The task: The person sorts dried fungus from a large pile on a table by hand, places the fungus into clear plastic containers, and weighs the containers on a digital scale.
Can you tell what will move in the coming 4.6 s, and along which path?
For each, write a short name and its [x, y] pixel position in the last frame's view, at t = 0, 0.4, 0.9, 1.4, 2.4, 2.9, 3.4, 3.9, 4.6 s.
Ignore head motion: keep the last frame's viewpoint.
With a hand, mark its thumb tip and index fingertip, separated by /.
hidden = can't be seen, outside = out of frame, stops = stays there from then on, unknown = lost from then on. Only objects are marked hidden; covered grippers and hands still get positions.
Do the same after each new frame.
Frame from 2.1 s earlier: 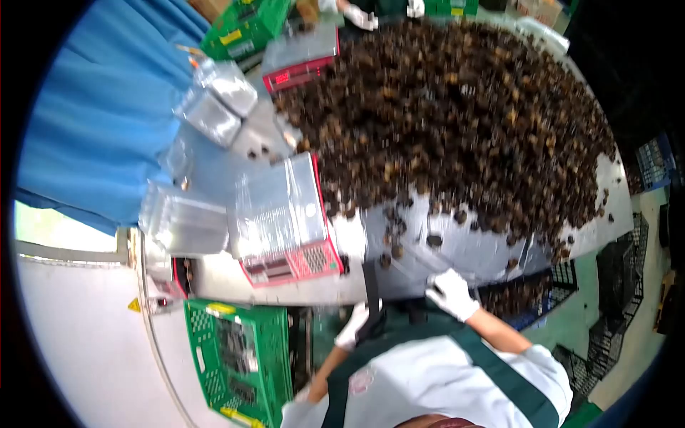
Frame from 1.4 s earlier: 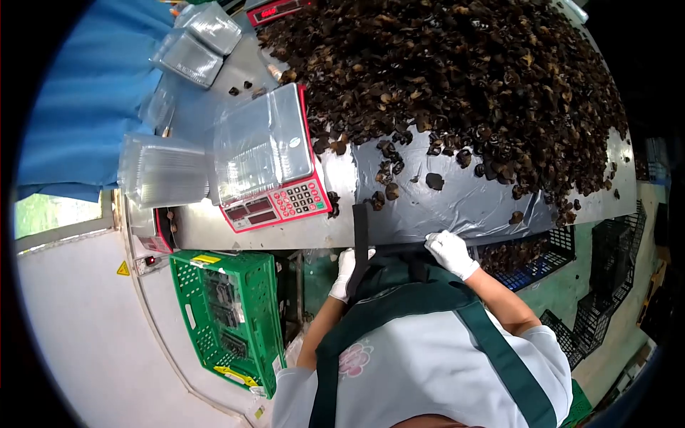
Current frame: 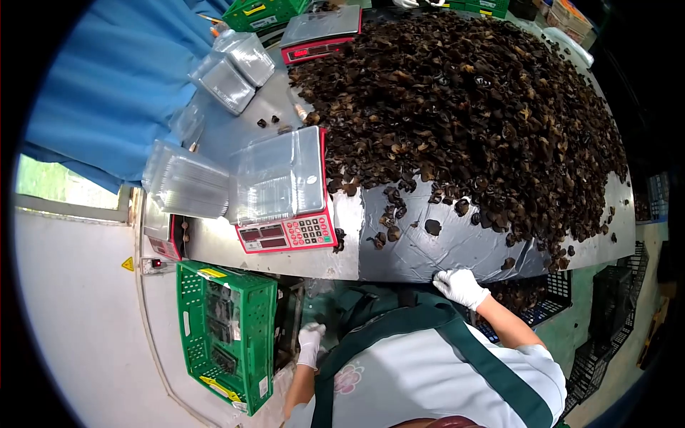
left hand: [323, 323]/[321, 327] [339, 266]/[334, 259] [388, 243]/[385, 222] [403, 200]/[395, 185] [383, 185]/[381, 179] [378, 176]/[370, 171] [373, 173]/[370, 171] [428, 228]/[427, 214] [433, 223]/[437, 199]
right hand: [435, 283]/[440, 281] [437, 251]/[440, 244] [431, 239]/[432, 218] [427, 183]/[429, 163] [436, 182]/[435, 172] [416, 219]/[416, 201] [430, 208]/[433, 194] [449, 214]/[442, 220] [492, 225]/[496, 217]

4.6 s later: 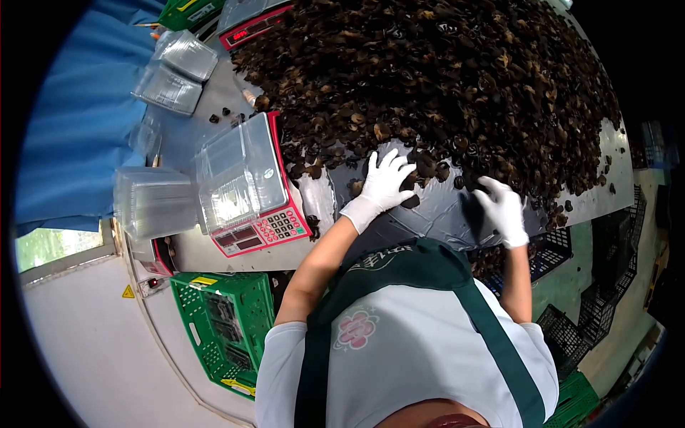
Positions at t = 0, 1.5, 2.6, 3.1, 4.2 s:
left hand: [411, 194]/[412, 168] [328, 180]/[328, 170] [360, 187]/[375, 172] [369, 193]/[373, 175] [352, 216]/[347, 210]
right hand: [478, 192]/[482, 181] [389, 208]/[392, 202] [399, 179]/[390, 192] [491, 232]/[490, 228] [370, 206]/[370, 192]

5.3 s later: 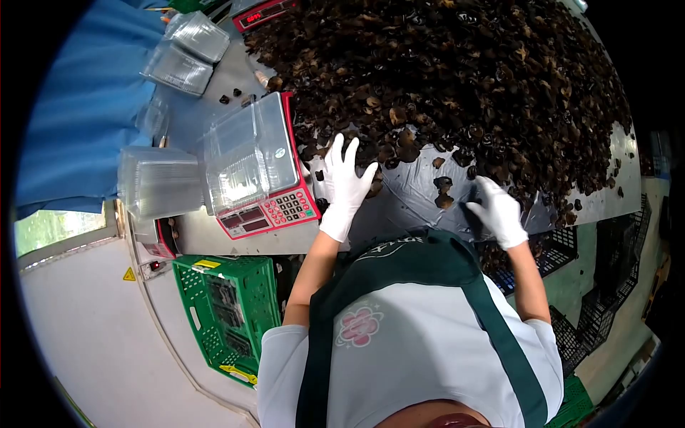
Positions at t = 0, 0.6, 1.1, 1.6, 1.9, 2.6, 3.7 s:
left hand: [373, 166]/[356, 141] [384, 187]/[379, 168] [389, 212]/[387, 200] [402, 173]/[395, 148] [376, 190]/[369, 174] [390, 197]/[388, 182] [410, 211]/[409, 192]
right hand: [471, 204]/[480, 177] [422, 146]/[426, 119] [425, 214]/[424, 201] [410, 158]/[412, 135] [422, 200]/[424, 190] [416, 162]/[416, 157] [417, 207]/[421, 185]

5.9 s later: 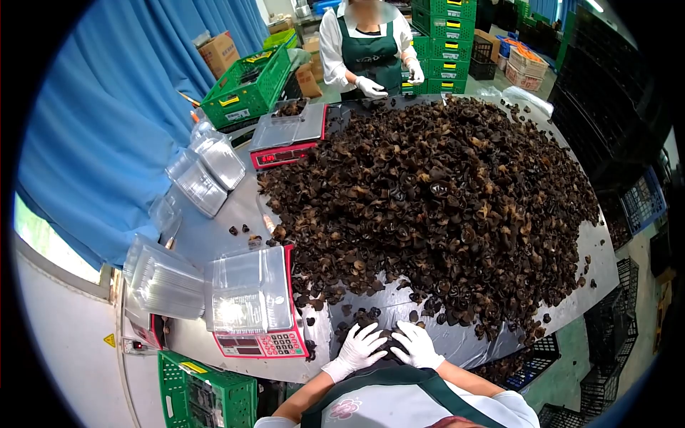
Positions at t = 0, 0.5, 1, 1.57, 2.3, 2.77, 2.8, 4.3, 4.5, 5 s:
handful of dark dried fungus: [389, 345] [389, 345] [389, 345] [389, 345] [389, 345] [389, 345] [389, 345] [393, 340] [391, 339] [399, 331]
left hand: [385, 352]/[385, 338] [385, 352]/[386, 338] [385, 352]/[385, 338] [385, 352]/[385, 338] [385, 353]/[385, 338] [385, 352]/[385, 338] [385, 352]/[385, 338] [364, 364]/[348, 325] [370, 363]/[364, 325] [399, 349]/[410, 321]

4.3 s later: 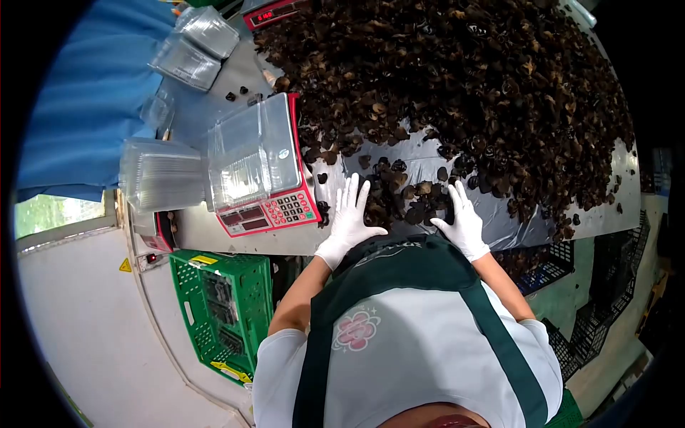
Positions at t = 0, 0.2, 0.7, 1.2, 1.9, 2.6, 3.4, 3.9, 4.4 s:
handful of dark dried fungus: [420, 201] [416, 200] [426, 191] [431, 187] [230, 173] [241, 170] stops
handful of brown-black dried fungus: hidden hidden [369, 200] [369, 200] [369, 200] [369, 200] [377, 189] [379, 171] [381, 169]
left hand: [384, 231]/[367, 180] [391, 230]/[386, 181] [425, 214]/[440, 179] [429, 201]/[434, 186] [234, 162]/[223, 157] [366, 198]/[354, 173] [382, 189]/[383, 177] [379, 178]/[379, 161] [383, 175]/[381, 154]
right hand: [435, 221]/[452, 184] [427, 219]/[441, 180] [424, 205]/[438, 173] [430, 202]/[441, 165] [408, 178]/[408, 166] [430, 163]/[430, 165] [518, 234]/[519, 228] [425, 177]/[427, 164] [504, 219]/[508, 216]

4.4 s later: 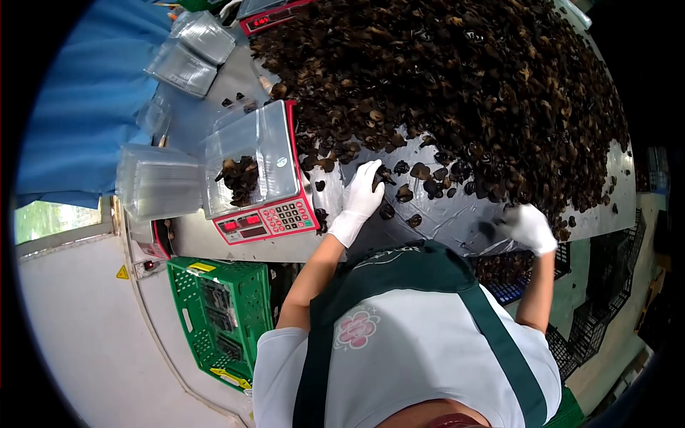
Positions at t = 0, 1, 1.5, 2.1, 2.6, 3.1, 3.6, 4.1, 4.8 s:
handful of brown-black dried fungus: [380, 178] [439, 191] [407, 223] [412, 200] [391, 180] [387, 180] [387, 181] [389, 185] [392, 189]
left hand: [381, 183]/[379, 162] [442, 207]/[448, 183] [403, 238]/[409, 214] [418, 198]/[419, 192] [376, 160]/[398, 154] [372, 161]/[393, 150] [371, 161]/[393, 150] [408, 190]/[411, 167] [379, 170]/[399, 160]
right hand: [501, 225]/[504, 221] [470, 192]/[475, 181] [465, 192]/[470, 182] [464, 183]/[476, 169] [447, 181]/[445, 168] [434, 180]/[441, 162] [406, 200]/[408, 180] [408, 193]/[414, 187] [423, 189]/[425, 185]

